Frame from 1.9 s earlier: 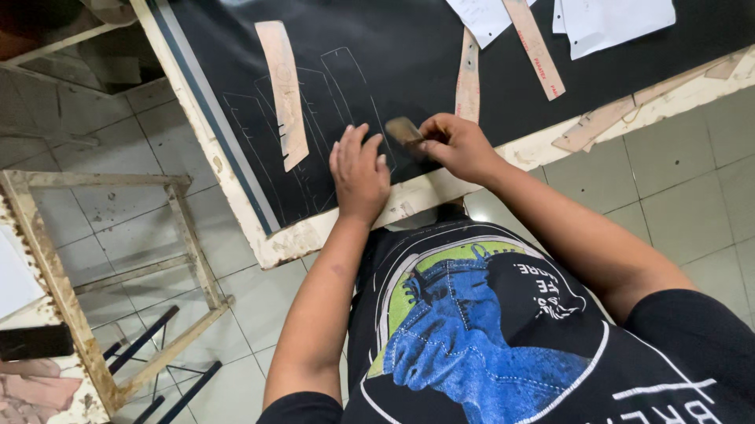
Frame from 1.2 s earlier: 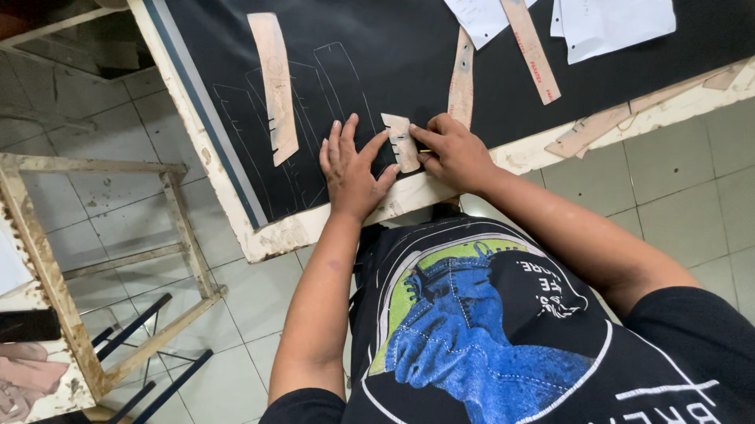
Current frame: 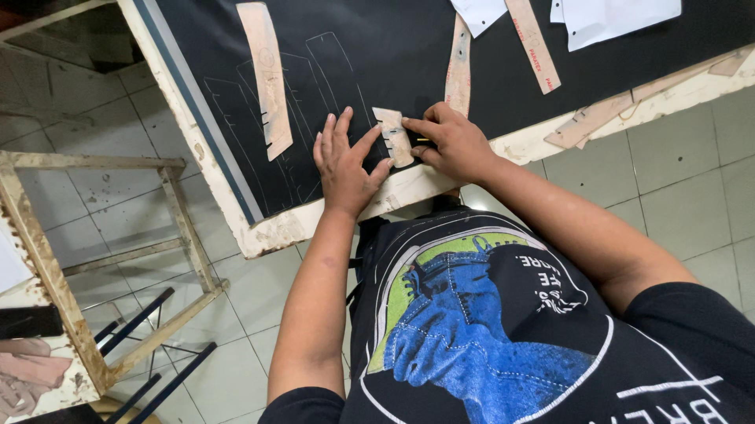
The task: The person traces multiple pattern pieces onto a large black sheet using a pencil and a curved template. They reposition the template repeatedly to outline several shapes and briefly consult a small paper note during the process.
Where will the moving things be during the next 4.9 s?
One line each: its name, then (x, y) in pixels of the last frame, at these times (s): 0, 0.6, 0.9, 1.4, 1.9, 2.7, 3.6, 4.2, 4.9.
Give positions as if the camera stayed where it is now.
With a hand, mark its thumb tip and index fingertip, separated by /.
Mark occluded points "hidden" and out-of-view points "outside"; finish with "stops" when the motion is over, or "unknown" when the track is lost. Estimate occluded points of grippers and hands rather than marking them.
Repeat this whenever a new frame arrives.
left hand: (391, 164)/(379, 130) (392, 169)/(383, 135) (392, 168)/(382, 135) (393, 167)/(382, 135) (393, 166)/(383, 134) (415, 185)/(401, 150) (420, 178)/(407, 149) (419, 175)/(414, 167) (416, 167)/(416, 166)
right hand: (415, 154)/(405, 121) (415, 158)/(406, 126) (416, 157)/(406, 125) (415, 157)/(405, 125) (416, 157)/(407, 125) (402, 127)/(401, 123) (396, 149)/(399, 143) (393, 133)/(396, 126) (386, 111)/(390, 104)

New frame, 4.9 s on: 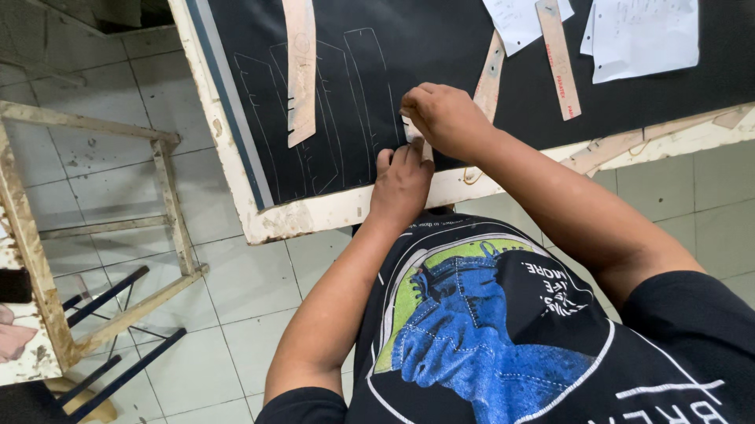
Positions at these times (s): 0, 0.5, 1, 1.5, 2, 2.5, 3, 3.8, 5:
small notched tan template: (414, 133) (418, 136) (418, 141) (416, 142) (417, 141) (417, 141) (416, 140) (420, 81) (402, 85)
thin yellow marking pencil: hidden hidden (432, 119) (436, 167) (418, 175) (426, 135) (425, 118) hidden hidden
left hand: (424, 172)/(424, 170) (414, 162)/(423, 148) (408, 156)/(417, 151) (406, 156)/(416, 155) (410, 155)/(416, 155) (409, 158)/(408, 158) (406, 160)/(409, 148) (407, 120)/(409, 92) (385, 113)/(393, 94)
right hand: (404, 113)/(409, 106) (410, 107)/(414, 102) (437, 119)/(439, 117) (439, 174)/(444, 168) (428, 183)/(424, 174) (436, 139)/(437, 133) (433, 122)/(426, 107) (439, 92)/(442, 93) (421, 107)/(413, 82)

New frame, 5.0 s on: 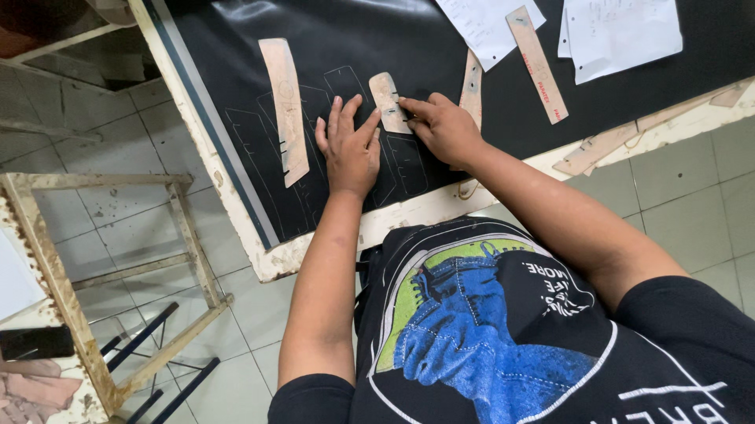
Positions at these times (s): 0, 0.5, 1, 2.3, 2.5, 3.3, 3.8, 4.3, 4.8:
thin yellow marking pencil: hidden hidden hidden hidden hidden (392, 67) (400, 86) (402, 94) (409, 112)
left hand: (376, 133)/(381, 113) (376, 135)/(382, 117) (388, 137)/(383, 118) (418, 144)/(396, 118) (418, 142)/(403, 124) (411, 136)/(409, 127) (402, 131)/(405, 124) (394, 123)/(400, 118) (380, 114)/(393, 109)
right hand: (410, 122)/(400, 100) (412, 125)/(401, 102) (411, 127)/(401, 105) (373, 109)/(381, 105) (373, 112)/(380, 106) (386, 59)/(391, 53) (403, 80)/(405, 77) (407, 92)/(409, 88) (413, 112)/(415, 107)

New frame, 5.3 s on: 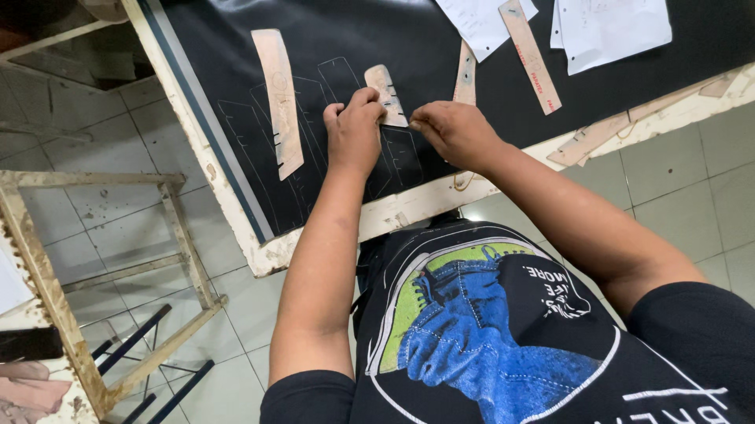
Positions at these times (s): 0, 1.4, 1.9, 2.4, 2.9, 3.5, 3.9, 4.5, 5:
small notched tan template: (386, 95) (379, 96) (373, 98) (415, 147) (432, 122) (416, 144) stops
thin yellow marking pencil: (412, 126) hidden hidden hidden (453, 139) (438, 158) stops
long curved tan template with red print and dark spots: (465, 88) (459, 92) (486, 98) (497, 100) stops
left hand: (377, 113)/(384, 113) (377, 126)/(393, 102) (397, 141)/(389, 119) (430, 201)/(433, 182) (407, 169)/(401, 150) (413, 175)/(407, 155) stops
right hand: (415, 126)/(415, 121) (437, 130)/(430, 115) (463, 131)/(460, 119) (427, 148)/(426, 124) (443, 142)/(446, 118) (434, 165)/(432, 151) stops

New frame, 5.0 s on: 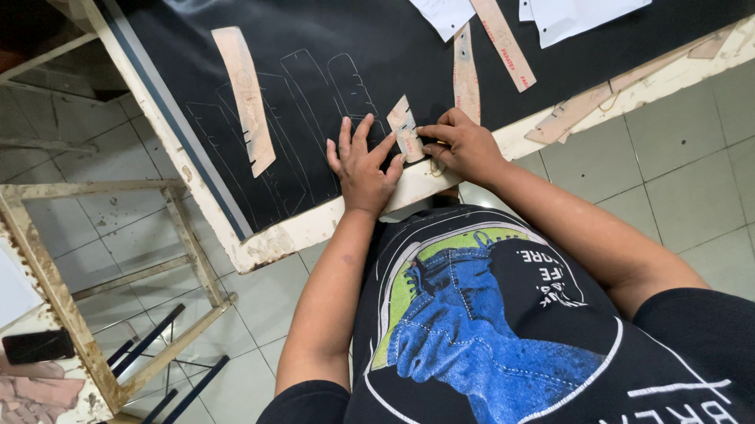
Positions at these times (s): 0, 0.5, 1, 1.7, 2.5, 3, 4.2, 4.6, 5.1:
thin yellow marking pencil: (431, 140) (431, 142) (430, 141) (418, 112) hidden hidden (426, 111) (428, 120) (428, 132)
left hand: (401, 160)/(396, 140) (401, 159)/(396, 140) (402, 158)/(397, 138) (417, 165)/(415, 153) (428, 163)/(424, 153) (426, 157)/(427, 138) (421, 157)/(423, 144) (412, 147)/(421, 142) (403, 140)/(411, 126)
right hand: (425, 150)/(420, 131) (424, 151)/(419, 130) (425, 151)/(421, 130) (421, 118)/(424, 116) (398, 116)/(401, 109) (404, 98)/(408, 92) (429, 109)/(430, 105) (432, 118)/(435, 113) (434, 135)/(435, 128)

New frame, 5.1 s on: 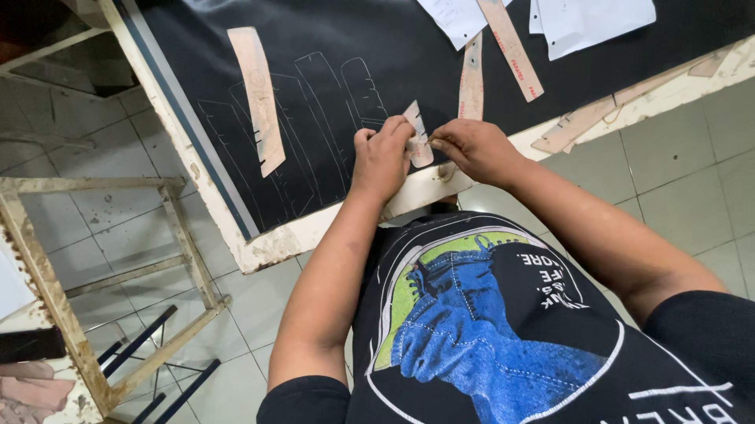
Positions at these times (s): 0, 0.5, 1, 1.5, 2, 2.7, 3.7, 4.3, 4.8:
small notched tan template: (418, 135) (417, 134) (417, 133) (417, 134) (415, 136) (407, 80) (390, 92) stops
thin yellow marking pencil: (429, 143) (435, 160) (419, 162) (425, 128) (421, 121) (442, 76) hidden hidden hidden
left hand: (405, 150)/(413, 136) (409, 151)/(412, 150) (403, 144)/(413, 145) (416, 153)/(417, 144) (411, 161)/(410, 146) (386, 136)/(377, 114) (389, 122)/(381, 95) stops
right hand: (435, 146)/(436, 139) (442, 166)/(441, 159) (423, 171)/(422, 164) (430, 130)/(433, 124) (426, 125)/(424, 122) (419, 88)/(427, 90) (413, 104)/(404, 87) stops

